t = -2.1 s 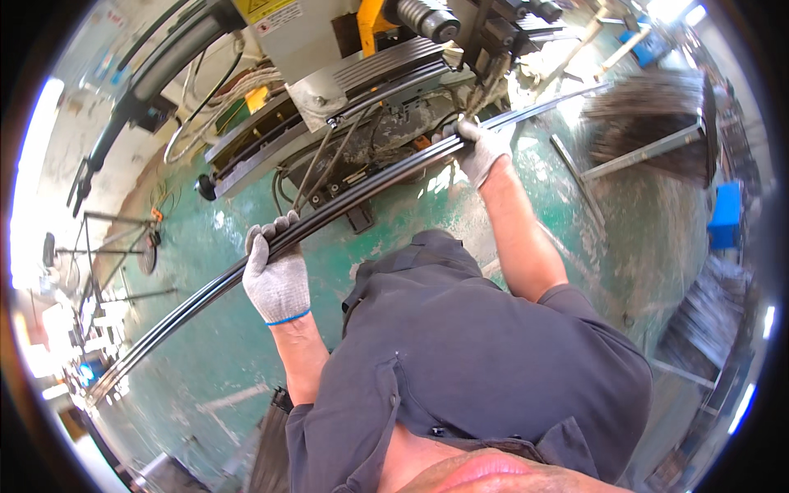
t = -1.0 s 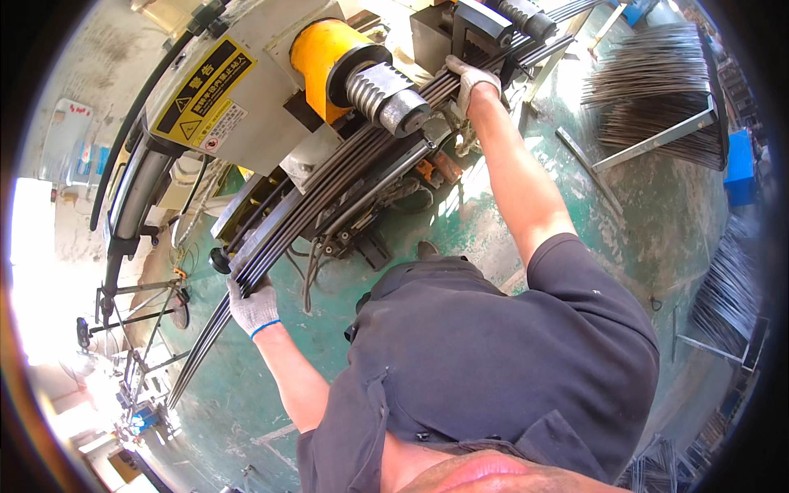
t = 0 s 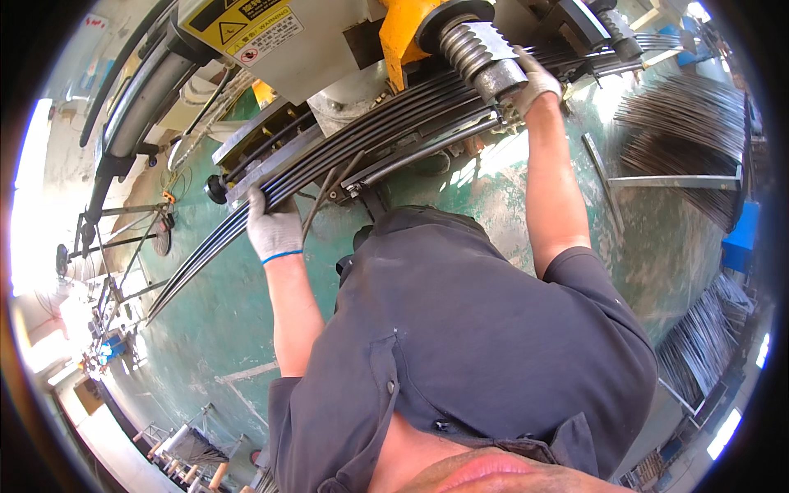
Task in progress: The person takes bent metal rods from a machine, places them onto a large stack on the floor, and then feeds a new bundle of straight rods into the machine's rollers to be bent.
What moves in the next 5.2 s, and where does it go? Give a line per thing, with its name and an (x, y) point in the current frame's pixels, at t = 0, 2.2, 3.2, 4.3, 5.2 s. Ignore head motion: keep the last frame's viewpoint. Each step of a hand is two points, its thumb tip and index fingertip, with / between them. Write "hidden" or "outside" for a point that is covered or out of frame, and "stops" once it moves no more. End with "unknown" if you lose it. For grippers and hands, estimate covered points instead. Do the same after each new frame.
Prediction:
bundle of dark metal rods: (388, 121) (332, 145) (391, 159) (405, 90) (478, 63)
left hand: (252, 186)/(260, 175) (150, 303)/(156, 291) (342, 190)/(341, 189) (269, 207)/(287, 198) unknown
right hand: (520, 53)/(518, 55) (483, 199)/(479, 208) (505, 164)/(506, 172) (536, 31)/(530, 27) (525, 34)/(519, 32)

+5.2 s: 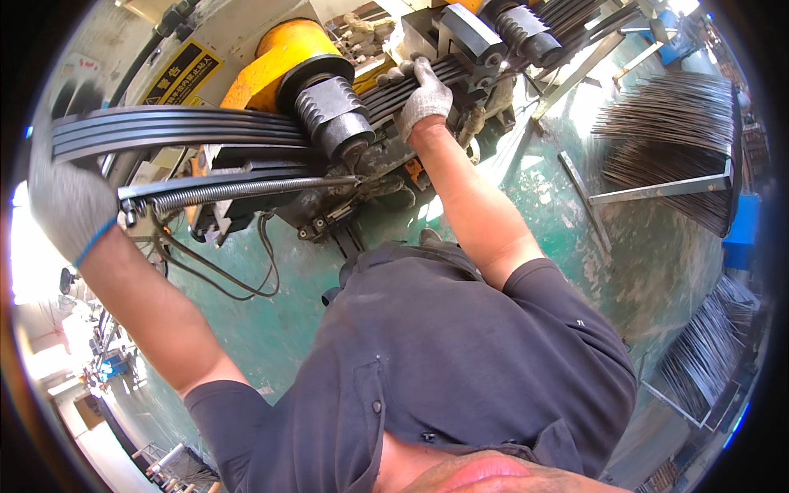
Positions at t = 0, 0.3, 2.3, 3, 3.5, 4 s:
bundle of dark metal rods: (388, 104) (394, 95) (386, 105) (399, 104) (390, 113) (376, 196)
right hand: (421, 63)/(414, 63) (421, 61)/(414, 60) (406, 73)/(403, 75) (402, 86)/(399, 80) (402, 86)/(403, 77) (437, 106)/(427, 100)

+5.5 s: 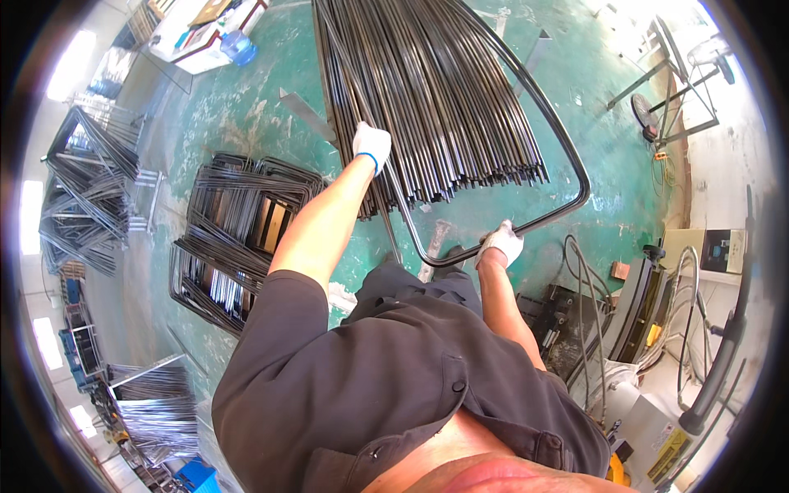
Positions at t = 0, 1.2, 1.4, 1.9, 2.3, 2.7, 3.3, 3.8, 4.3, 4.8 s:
bundle of dark metal rods: (524, 228) (391, 198) (391, 198) (391, 198) (391, 198) (391, 198) (391, 198) (391, 198) (391, 198) hidden
bundle of dark metal rods: hidden hidden hidden hidden (401, 117) (404, 120) (434, 307) (480, 427) (535, 472) (575, 457)
left hand: (386, 129)/(382, 129) (349, 191)/(354, 187) (341, 198)/(346, 194) (360, 209)/(366, 205) (344, 200)/(349, 195) (352, 188)/(359, 187) (426, 149)/(426, 161) (536, 282)/(534, 290) (612, 438)/(611, 443) (650, 364)/(646, 370)
right hand: (512, 223)/(509, 228) (411, 161)/(437, 157) (423, 162)/(444, 160) (426, 161)/(447, 161) (420, 146)/(417, 153) (421, 147)/(428, 177) (441, 414)/(447, 423) (463, 488)/(463, 491) (497, 492)/(501, 489) outside

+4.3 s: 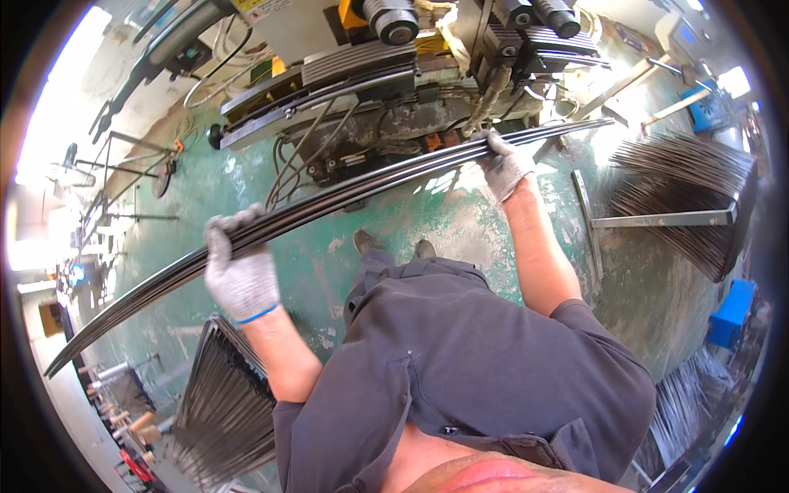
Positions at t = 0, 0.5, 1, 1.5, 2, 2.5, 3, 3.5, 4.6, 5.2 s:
bundle of dark metal rods: (376, 182) (358, 114) (354, 90) (353, 80) (351, 83) (352, 88) (359, 96) (236, 112) (248, 120) (360, 131)
left hand: (208, 235)/(212, 224) (208, 165)/(216, 156) (198, 139)/(206, 131) (236, 111)/(248, 104) (222, 122)/(230, 112) (211, 125)/(221, 116) (236, 113)/(247, 108) (157, 184)/(166, 173) (127, 214)/(133, 207) (254, 182)/(265, 178)
right hand: (493, 134)/(488, 131) (475, 69)/(471, 69) (487, 40)/(482, 44) (463, 36)/(462, 40) (462, 37)/(458, 44) (467, 39)/(467, 49) (492, 34)/(497, 39) (493, 132)/(482, 143) (436, 176)/(433, 181) (467, 163)/(467, 168)

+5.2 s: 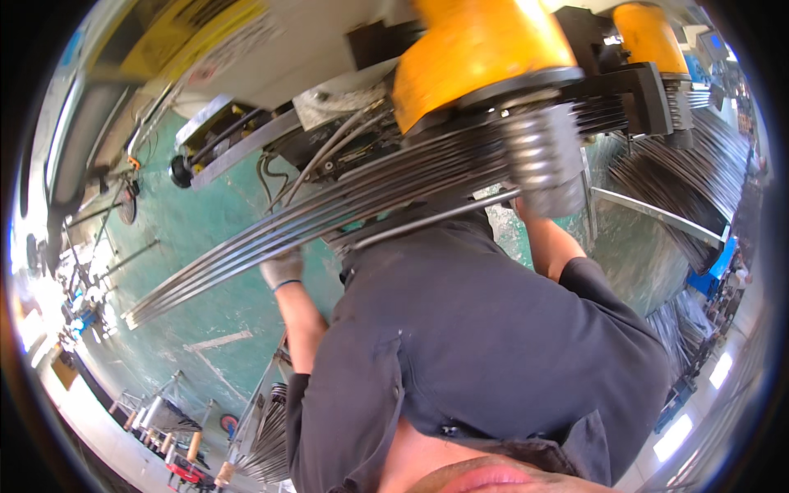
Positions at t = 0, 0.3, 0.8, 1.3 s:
bundle of dark metal rods: (394, 179) (394, 179) (394, 179) (407, 115)
left hand: (261, 240)/(271, 228) (315, 203)/(327, 194) (312, 196)/(324, 186) (205, 274)/(215, 236)
right hand: (497, 177)/(496, 181) (504, 162)/(504, 167) (556, 158)/(544, 154) (594, 77)/(591, 75)

